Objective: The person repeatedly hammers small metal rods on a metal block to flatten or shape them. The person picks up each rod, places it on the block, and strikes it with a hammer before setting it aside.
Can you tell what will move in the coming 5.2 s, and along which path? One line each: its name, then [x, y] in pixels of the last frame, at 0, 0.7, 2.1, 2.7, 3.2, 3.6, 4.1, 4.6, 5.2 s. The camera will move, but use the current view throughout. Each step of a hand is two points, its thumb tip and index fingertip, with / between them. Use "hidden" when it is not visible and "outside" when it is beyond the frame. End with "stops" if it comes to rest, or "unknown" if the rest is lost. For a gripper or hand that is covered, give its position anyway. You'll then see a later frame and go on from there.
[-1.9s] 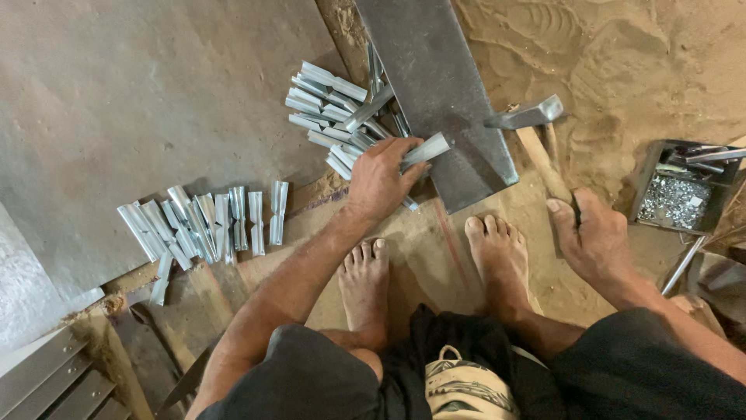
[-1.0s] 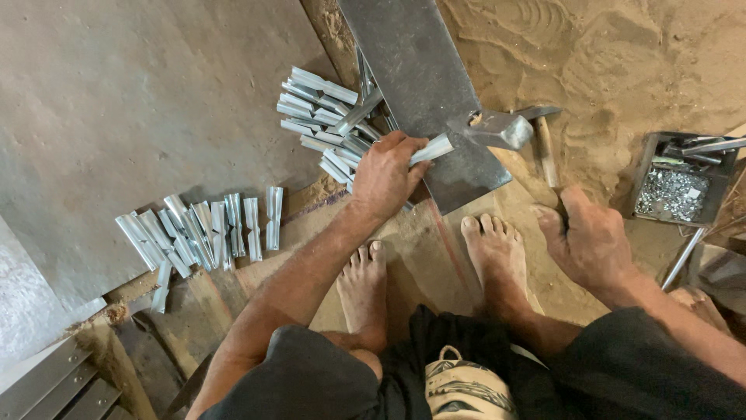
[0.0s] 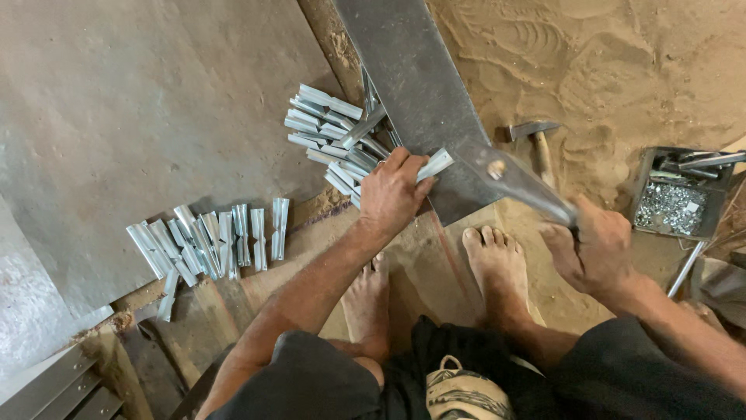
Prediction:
large hammer with long pale wooden handle: [530, 192] [501, 221] [501, 221] [501, 193] [468, 193] [454, 184] [526, 186] [514, 177] [507, 175]
notched silver metal rod: [424, 170] [386, 161] [403, 173] [411, 176] [407, 177] [397, 176] [414, 153] [421, 158] [424, 159]
left hand: [432, 184]/[424, 161] [398, 172]/[401, 149] [413, 183]/[409, 160] [417, 185]/[416, 165] [412, 189]/[410, 165] [403, 182]/[400, 156] [419, 166]/[412, 141] [428, 170]/[426, 146] [429, 171]/[427, 148]
right hand: [538, 222]/[555, 213] [542, 199]/[526, 182] [516, 159]/[507, 149] [528, 227]/[538, 224] [497, 223]/[507, 215] [486, 217]/[497, 204] [544, 224]/[554, 222] [542, 218]/[556, 212] [524, 210]/[543, 201]

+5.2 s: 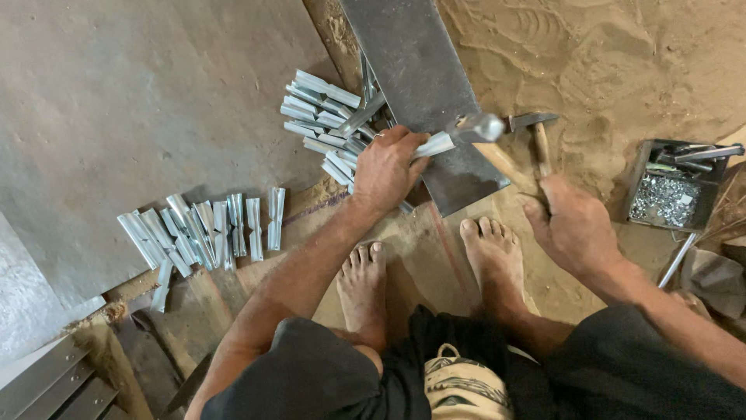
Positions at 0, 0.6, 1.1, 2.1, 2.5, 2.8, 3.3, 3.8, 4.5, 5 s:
large hammer with long pale wooden handle: [507, 166] [505, 162] [503, 164] [484, 199] [492, 208] [492, 208] [492, 208] [492, 208] [488, 199] [512, 174]
notched silver metal rod: [423, 149] [424, 152] [424, 152] [276, 169] [237, 215] stops
notched silver metal rod: [372, 220] [372, 220] [372, 220] [372, 220] [372, 220] [372, 218] [338, 213] [383, 165] [391, 158] [406, 162]
left hand: [428, 161]/[426, 138] [427, 163]/[424, 141] [430, 165]/[424, 142] [294, 173]/[265, 160] [365, 223]/[352, 208] [357, 241]/[349, 215] [328, 209]/[336, 192] [391, 177]/[386, 149] [413, 167]/[408, 144] [425, 171]/[419, 151]
right hand: [522, 201]/[541, 192] [522, 199]/[539, 185] [520, 199]/[536, 190] [497, 202]/[490, 229] [644, 157]/[659, 148] [622, 189]/[644, 158] [686, 177]/[682, 170] [516, 122]/[516, 118] [477, 189]/[514, 174] [542, 217]/[555, 220]

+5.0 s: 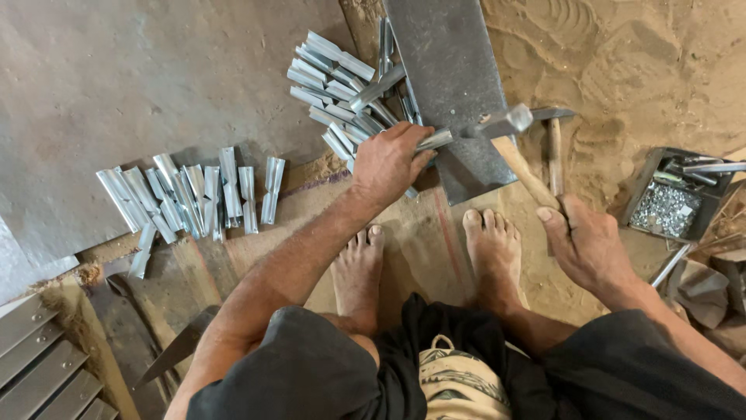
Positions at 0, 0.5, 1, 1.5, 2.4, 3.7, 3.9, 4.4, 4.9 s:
large hammer with long pale wooden handle: [521, 169] [491, 173] [533, 159] [508, 150] [518, 146] [517, 210] stops
notched silver metal rod: [423, 144] [421, 145] [425, 123] [430, 123] [431, 126] [369, 106] [364, 114] [378, 138] [383, 130]
left hand: [433, 157]/[429, 135] [433, 158]/[428, 131] [431, 141]/[425, 114] [434, 137]/[430, 113] [439, 143]/[426, 121] [371, 121]/[385, 107] [370, 134]/[391, 113] [376, 142]/[380, 124] [392, 146]/[385, 131]
right hand: [545, 215]/[557, 219] [516, 210]/[537, 209] [546, 202]/[563, 213] [528, 194]/[549, 196] [530, 180]/[528, 204] [525, 128]/[513, 112] [504, 113]/[492, 103] [431, 89]/[432, 80] [420, 108]/[422, 95]

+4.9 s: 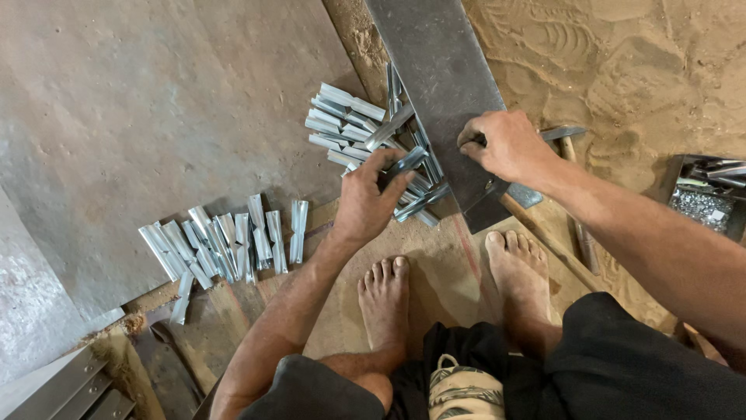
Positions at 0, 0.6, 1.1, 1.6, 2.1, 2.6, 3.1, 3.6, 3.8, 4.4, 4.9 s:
large hammer with long pale wooden handle: [537, 231] [526, 210] [507, 187] [510, 191] [548, 170] [518, 171] [512, 168] [587, 215] [533, 157] [531, 221] [531, 221]
notched silver metal rod: [399, 167] [437, 174] [433, 175] [436, 171] [442, 154] [443, 156] [439, 157] [445, 162] [426, 165] [274, 196] [274, 196]
notched silver metal rod: hidden hidden hidden hidden hidden hidden hidden hidden hidden [369, 196] [324, 160]
left hand: [408, 177]/[400, 163] [446, 181]/[444, 162] [446, 183]/[439, 164] [444, 182]/[436, 159] [449, 165]/[444, 143] [445, 167]/[441, 145] [446, 169]/[439, 147] [450, 175]/[441, 154] [432, 175]/[417, 153] [365, 184]/[358, 186] [335, 165]/[316, 149]
right hand: [432, 144]/[432, 131] [534, 238]/[559, 232] [533, 218]/[551, 213] [528, 216]/[544, 204] [557, 205]/[576, 212] [537, 202]/[558, 208] [532, 202]/[555, 208] [534, 201]/[546, 193] [530, 189]/[544, 198] [575, 182]/[563, 181] [511, 153]/[502, 147]

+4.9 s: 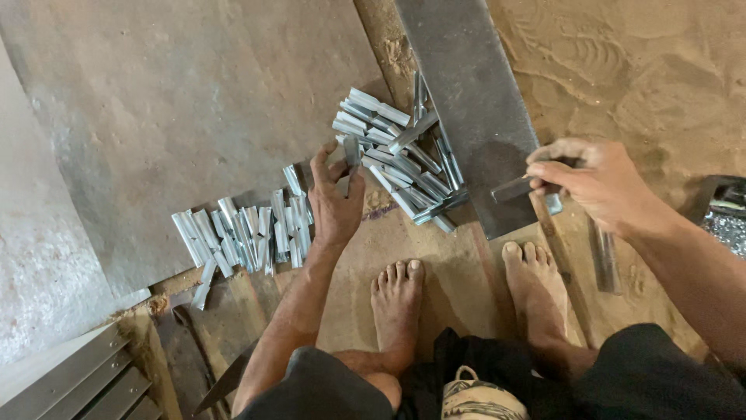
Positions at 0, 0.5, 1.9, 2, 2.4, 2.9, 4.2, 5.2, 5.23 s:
large hammer with long pale wooden handle: [550, 233] [550, 233] [566, 182] [578, 172] [568, 175] [550, 184] [546, 203] [540, 227] [540, 227]
notched silver metal rod: [349, 161] [436, 168] [450, 172] [455, 162] [460, 164] [462, 163] [430, 154] stops
left hand: [358, 167]/[341, 150] [439, 180]/[436, 157] [455, 185]/[452, 157] [459, 175]/[455, 152] [464, 177]/[463, 153] [463, 176]/[462, 154] [435, 167]/[430, 149] [426, 173]/[418, 156] [425, 173]/[419, 156]
right hand: [533, 164]/[524, 158] [489, 135]/[488, 128] [578, 217]/[595, 221] [587, 214]/[605, 223] [584, 220]/[603, 220] [569, 223]/[589, 215] [542, 219]/[539, 242] [461, 137]/[471, 116] [456, 138]/[467, 117]

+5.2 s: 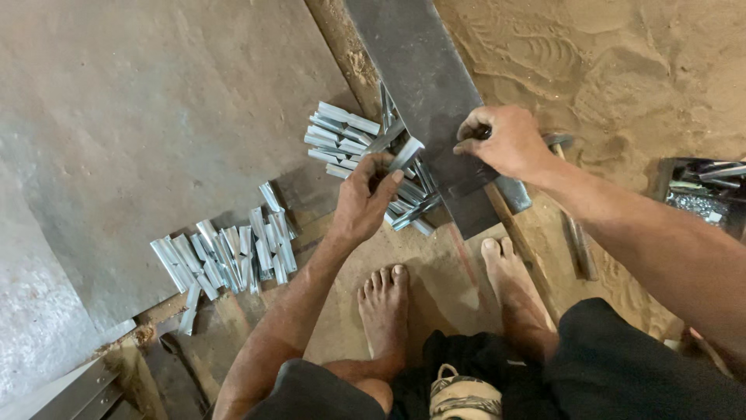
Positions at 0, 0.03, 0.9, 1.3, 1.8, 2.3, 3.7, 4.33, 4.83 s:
large hammer with long pale wooden handle: [511, 224] [511, 224] [533, 206] [489, 188] [617, 157] [545, 180] [499, 174] [518, 174] [536, 172]
notched silver metal rod: [399, 161] [400, 163] [422, 177] [423, 177] [396, 186] [430, 159] stops
left hand: [400, 178]/[391, 162] [399, 178]/[392, 163] [430, 186]/[424, 167] [428, 185]/[424, 168] [404, 194]/[397, 173] [435, 171]/[430, 147] [437, 172]/[432, 150] stops
right hand: [426, 143]/[435, 122] [422, 145]/[431, 123] [558, 232]/[569, 235] [524, 216]/[541, 214] [615, 179]/[637, 187] [564, 214]/[584, 220] [533, 210]/[554, 205] [535, 210]/[555, 203] [546, 201]/[553, 211]

